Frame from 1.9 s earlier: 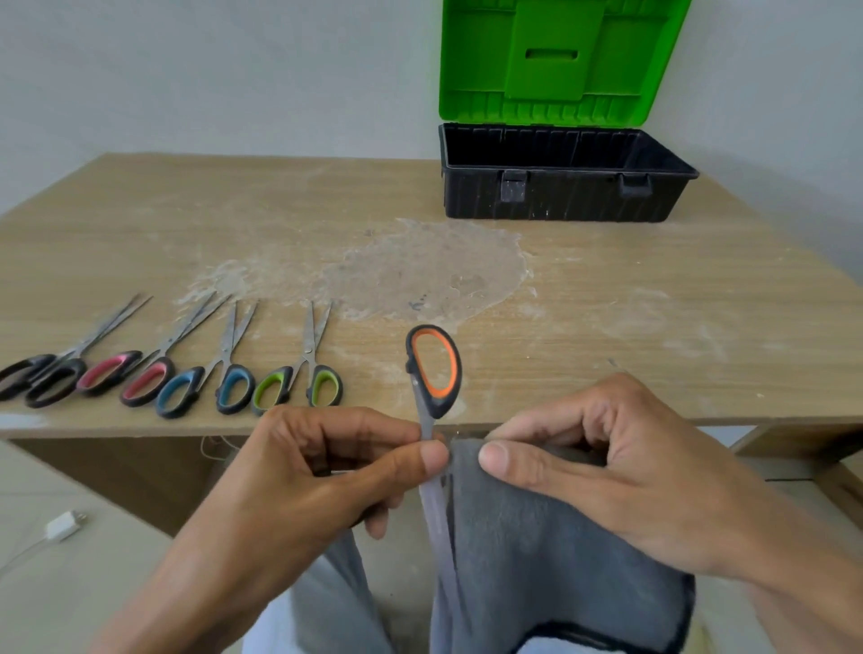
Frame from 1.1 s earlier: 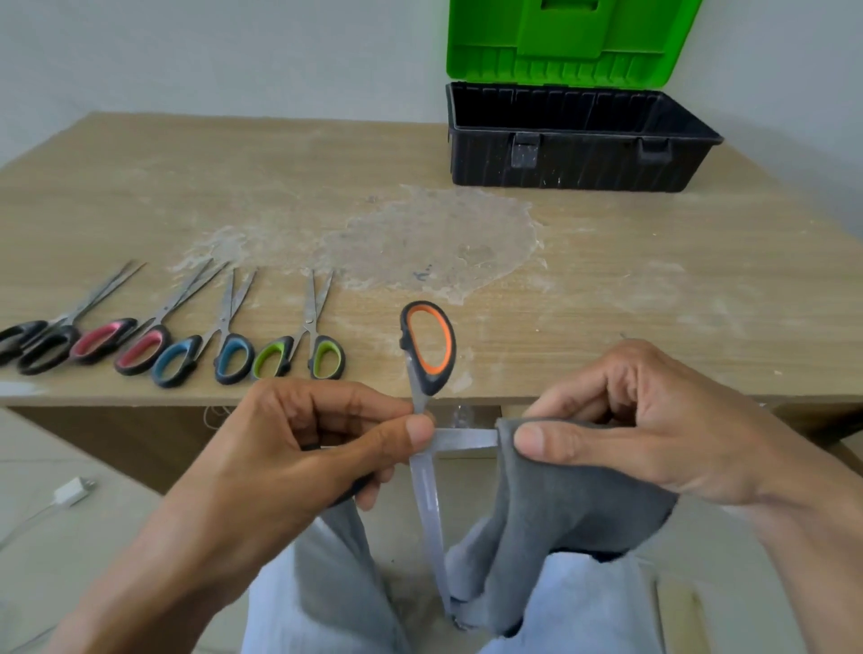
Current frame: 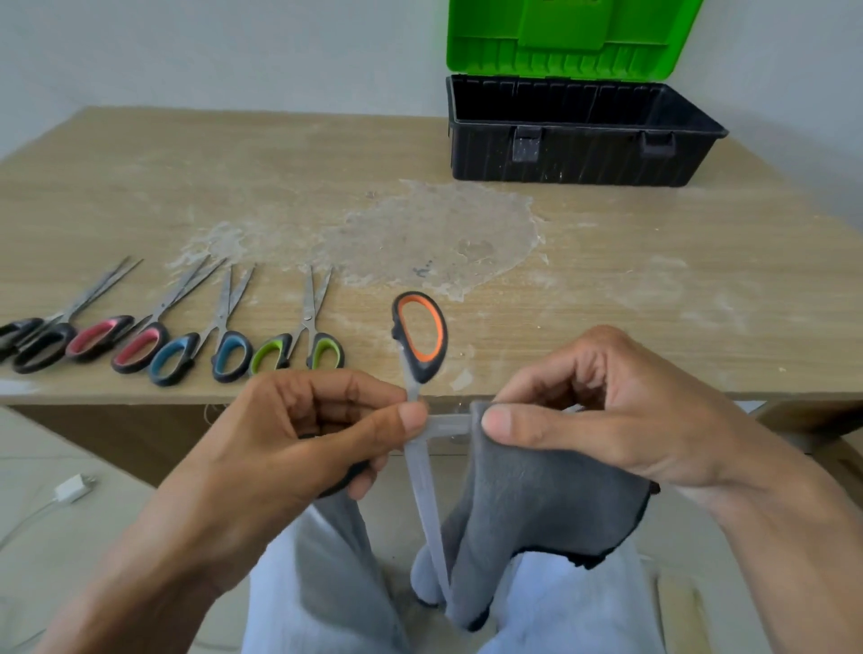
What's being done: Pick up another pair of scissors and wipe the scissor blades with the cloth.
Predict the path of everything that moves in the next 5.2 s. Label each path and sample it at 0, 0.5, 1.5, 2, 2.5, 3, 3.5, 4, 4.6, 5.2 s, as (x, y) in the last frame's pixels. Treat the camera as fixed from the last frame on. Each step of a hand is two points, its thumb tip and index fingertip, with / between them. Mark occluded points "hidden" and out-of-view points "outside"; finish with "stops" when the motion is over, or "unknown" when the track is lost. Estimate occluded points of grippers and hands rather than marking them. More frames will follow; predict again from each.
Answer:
orange-handled scissors: (414, 415) (415, 381) (309, 315) (418, 303) (405, 334) (407, 346) (414, 359) (436, 374) (447, 354) (414, 327)
grey and green cloth: (539, 502) (541, 438) (549, 411) (545, 426) (505, 459) (506, 443) (501, 432) (532, 495) (524, 440) (492, 442)
left hand: (437, 427)/(432, 436) (425, 386)/(427, 393) (300, 295)/(317, 311) (422, 292)/(426, 293) (399, 317)/(406, 317) (410, 343)/(412, 337) (419, 357)/(424, 364) (453, 381)/(438, 375) (471, 367)/(463, 356) (431, 328)/(422, 329)
right hand: (477, 410)/(476, 430) (568, 349)/(509, 346) (607, 333)/(574, 315) (552, 345)/(523, 356) (509, 395)/(480, 378) (500, 364)/(480, 357) (498, 381)/(469, 362) (504, 380)/(474, 416) (505, 388)/(463, 400) (494, 362)/(481, 425)

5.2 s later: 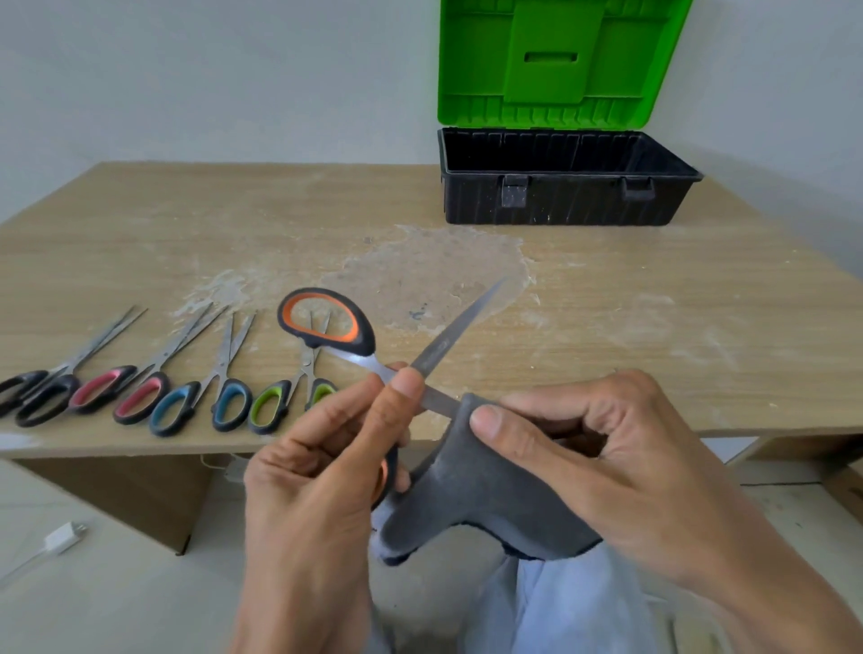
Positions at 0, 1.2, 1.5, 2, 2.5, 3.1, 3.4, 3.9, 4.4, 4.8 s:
orange-handled scissors: (409, 380) (370, 369) (395, 379) (386, 367) (386, 377) (449, 404) (469, 410) (475, 415) (440, 367) (471, 281)
grey and green cloth: (485, 492) (536, 520) (544, 517) (547, 501) (610, 461) (641, 483) (644, 488) (637, 511) (684, 434) (627, 370)
left hand: (424, 383)/(417, 381) (376, 360)/(387, 364) (399, 372)/(406, 384) (393, 356)/(399, 369) (400, 374)/(396, 400) (485, 418)/(480, 401) (507, 430)/(505, 408) (506, 428)/(503, 409) (457, 370)/(440, 373) (471, 275)/(483, 289)
right hand: (485, 414)/(475, 473) (535, 415)/(496, 415) (541, 419)/(551, 462) (547, 407)/(519, 421) (622, 367)/(594, 385) (652, 388)/(610, 390) (645, 390)/(598, 397) (604, 398)/(573, 430) (687, 346)/(653, 357) (596, 269)/(599, 294)

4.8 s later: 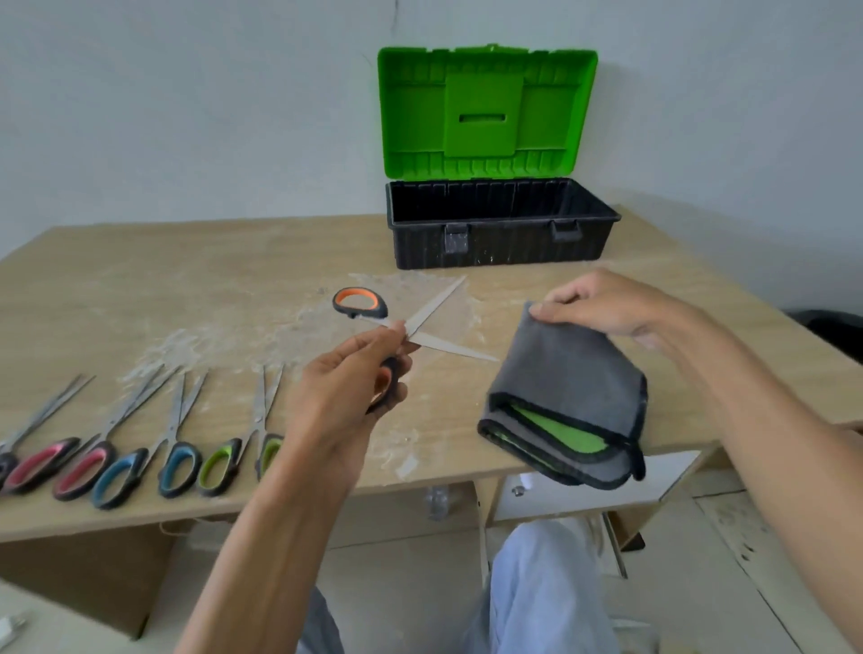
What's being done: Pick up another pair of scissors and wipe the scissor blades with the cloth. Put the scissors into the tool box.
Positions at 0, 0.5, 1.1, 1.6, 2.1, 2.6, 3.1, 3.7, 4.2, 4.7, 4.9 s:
orange-handled scissors: (405, 333) (449, 275) (511, 214) (538, 175) (521, 227) hidden hidden hidden hidden hidden hidden
green-handled scissors: (256, 432) (256, 432) (256, 432) (256, 432) (256, 432) (256, 432) (256, 432) (256, 432) (287, 407) (352, 371) (359, 368)
left hand: (404, 328)/(417, 339) (464, 276)/(454, 288) (488, 242)/(479, 255) (483, 195)/(459, 197) (462, 212)/(441, 224) (462, 214)/(440, 223) (450, 215)/(425, 196) (243, 417)/(234, 393) (252, 461)/(229, 426) (257, 416)/(265, 381) (287, 397)/(312, 392)
right hand: (525, 310)/(531, 332) (484, 310)/(475, 336) (518, 247)/(514, 243) (548, 180)/(550, 188) (535, 221)/(544, 220) (549, 227)/(557, 228) (485, 197)/(487, 211) (255, 414)/(277, 398) (265, 467)/(284, 424) (347, 422)/(336, 366) (338, 420)/(340, 366)

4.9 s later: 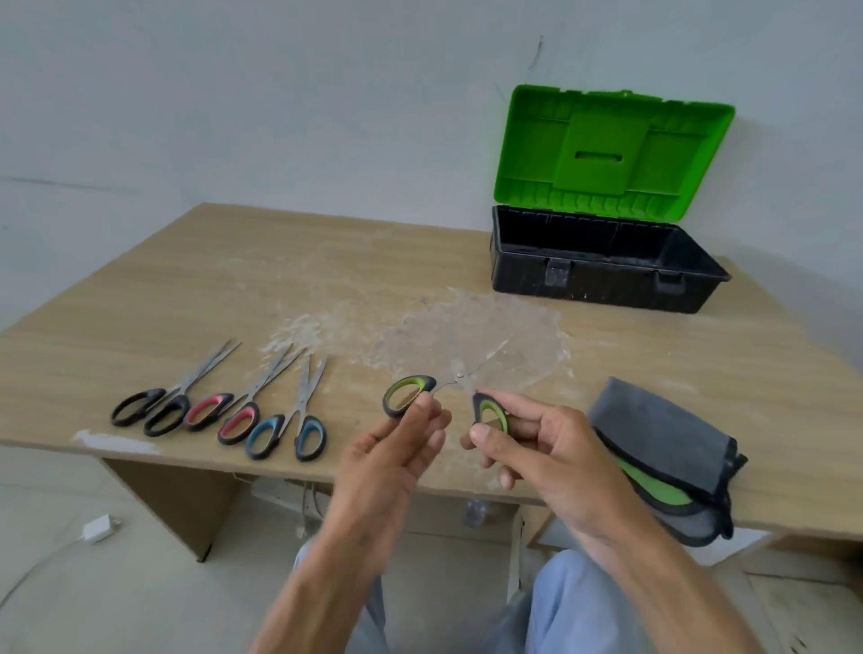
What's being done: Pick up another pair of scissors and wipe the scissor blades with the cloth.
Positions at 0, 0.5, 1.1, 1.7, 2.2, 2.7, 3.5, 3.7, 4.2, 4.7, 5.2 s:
grey and green cloth: (667, 456) (667, 456) (638, 462) (631, 457) (611, 413) (565, 424) (601, 537) (619, 546) (591, 528) (626, 560) (618, 581)
green-handled scissors: (462, 382) (465, 406) (452, 400) (452, 387) (471, 358) (477, 385) (491, 423) (498, 440) (479, 419) (497, 436) (495, 435)
left hand: (428, 404)/(441, 402) (482, 399)/(480, 399) (471, 399)/(470, 393) (465, 380)/(470, 385) (498, 346)/(496, 353) (504, 380)/(508, 387) (559, 427)/(523, 431) (555, 451)/(537, 441) (533, 416)/(527, 439) (559, 451)/(534, 434) (564, 438)/(534, 440)
right hand: (471, 434)/(475, 387) (504, 468)/(499, 430) (638, 391)/(658, 409) (602, 361)/(615, 391) (588, 306)/(675, 366) (546, 392)/(530, 363) (568, 422)/(568, 464) (593, 414)/(629, 492) (571, 441)/(557, 400) (607, 410)/(559, 431) (573, 444)/(565, 487)

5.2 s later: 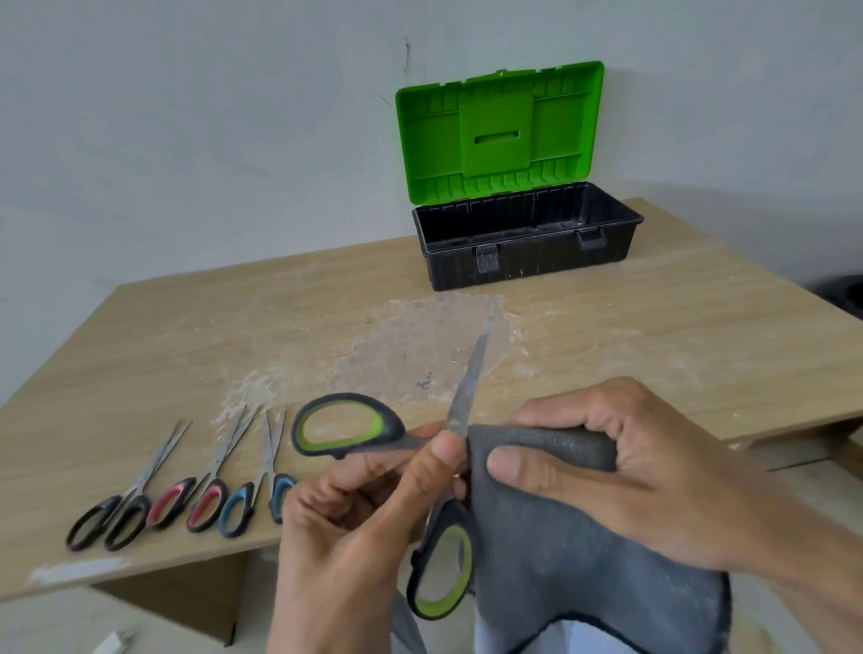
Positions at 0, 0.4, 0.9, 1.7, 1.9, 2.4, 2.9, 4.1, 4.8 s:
grey and green cloth: (587, 553) (576, 550) (595, 533) (547, 524) (569, 520) (585, 527) (604, 526) (576, 532) (566, 513)
green-handled scissors: (450, 442) (442, 429) (418, 428) (405, 425) (391, 431) (425, 434) (403, 441) (421, 443) (432, 438)
left hand: (476, 445)/(460, 451) (457, 438)/(462, 447) (428, 433)/(440, 445) (411, 430)/(426, 436) (400, 437)/(418, 454) (440, 440)/(448, 454) (415, 452)/(432, 464) (434, 451)/(450, 463) (447, 444)/(458, 455)
right hand: (492, 446)/(506, 483) (482, 420)/(513, 477) (503, 404)/(517, 447) (458, 405)/(472, 447) (489, 392)/(527, 438) (493, 414)/(554, 464) (506, 424)/(555, 462) (482, 419)/(501, 471) (505, 415)/(520, 458)

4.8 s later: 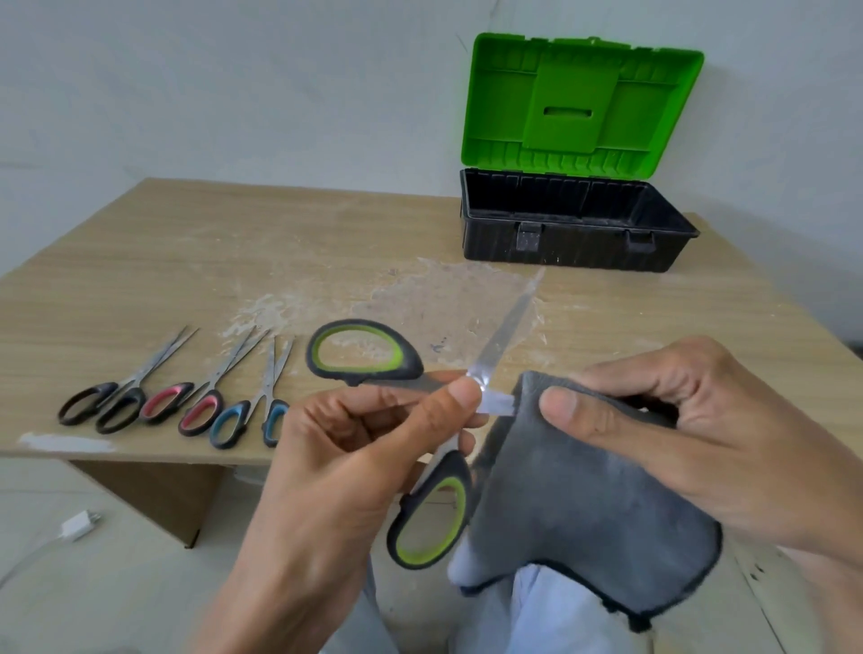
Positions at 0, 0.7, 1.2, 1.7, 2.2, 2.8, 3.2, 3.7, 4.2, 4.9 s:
grey and green cloth: (587, 502) (594, 508) (567, 484) (531, 461) (535, 496) (592, 515) (584, 496) (587, 506) (602, 514) (662, 499)
green-handled scissors: (468, 392) (440, 386) (488, 388) (445, 376) (460, 378) (450, 390) (451, 375) (444, 375) (432, 385) (411, 354)
left hand: (487, 401)/(489, 417) (454, 395)/(463, 412) (503, 395)/(494, 429) (451, 378)/(457, 408) (477, 382)/(474, 412) (465, 396)/(473, 412) (468, 380)/(472, 397) (457, 378)/(461, 397) (449, 388)/(454, 404) (422, 352)/(433, 377)
right hand: (552, 387)/(540, 437) (560, 374)/(535, 416) (537, 376)/(492, 408) (534, 413)/(516, 380) (516, 390)/(496, 433) (527, 385)/(526, 447) (524, 384)/(535, 441) (517, 383)/(568, 454) (529, 396)/(568, 460) (619, 357)/(592, 419)

